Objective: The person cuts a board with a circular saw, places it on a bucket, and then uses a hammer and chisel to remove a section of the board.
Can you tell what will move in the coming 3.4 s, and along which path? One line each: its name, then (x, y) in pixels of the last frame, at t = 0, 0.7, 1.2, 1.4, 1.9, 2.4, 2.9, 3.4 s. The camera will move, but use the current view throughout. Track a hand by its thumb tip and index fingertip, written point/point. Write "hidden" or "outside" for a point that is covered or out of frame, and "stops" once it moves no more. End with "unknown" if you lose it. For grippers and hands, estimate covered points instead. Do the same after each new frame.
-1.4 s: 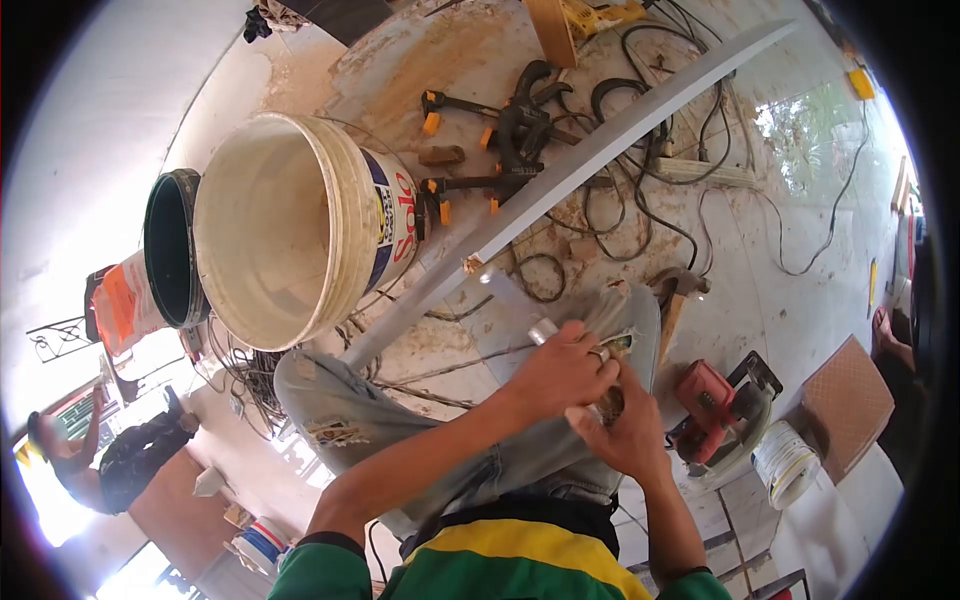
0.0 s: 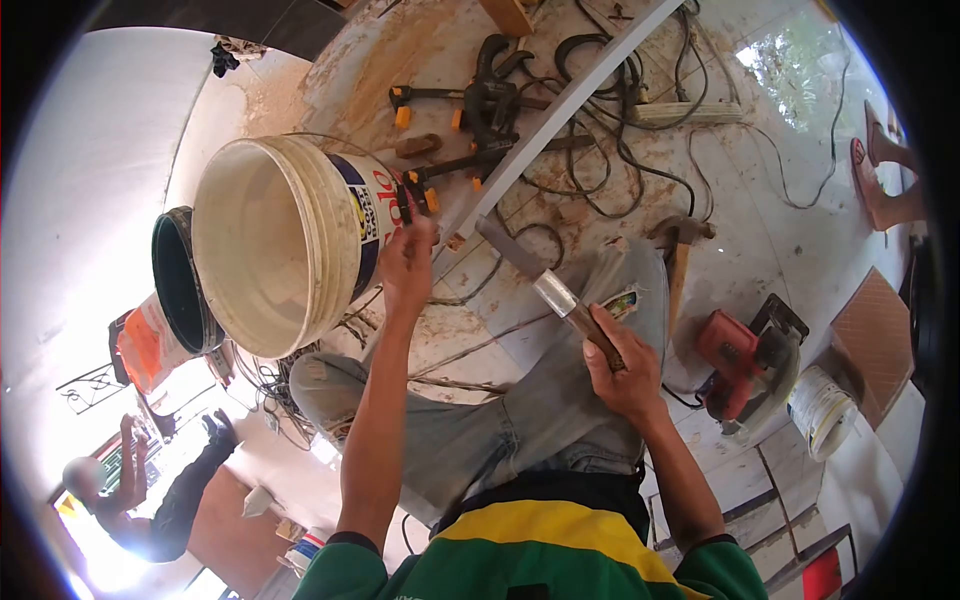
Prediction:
wood-handled chisel: (554, 292) (555, 291) (525, 289) (527, 279) (543, 255) (521, 288) (514, 273) (531, 286)
long gray board: (510, 169) (510, 169) (504, 179) (501, 181) (510, 172) (496, 183) stops
left hand: (430, 220)/(434, 232) (432, 242)/(429, 236) (446, 274)/(428, 263) (446, 272)/(428, 264) (447, 276)/(428, 266) (444, 274)/(425, 268) (444, 272)/(427, 264) (442, 267)/(423, 264)
right hand: (589, 345)/(599, 306) (589, 344)/(599, 304) (566, 336)/(570, 296) (576, 317)/(575, 280) (592, 294)/(583, 283) (566, 333)/(567, 296) (556, 314)/(555, 278) (576, 333)/(579, 303)

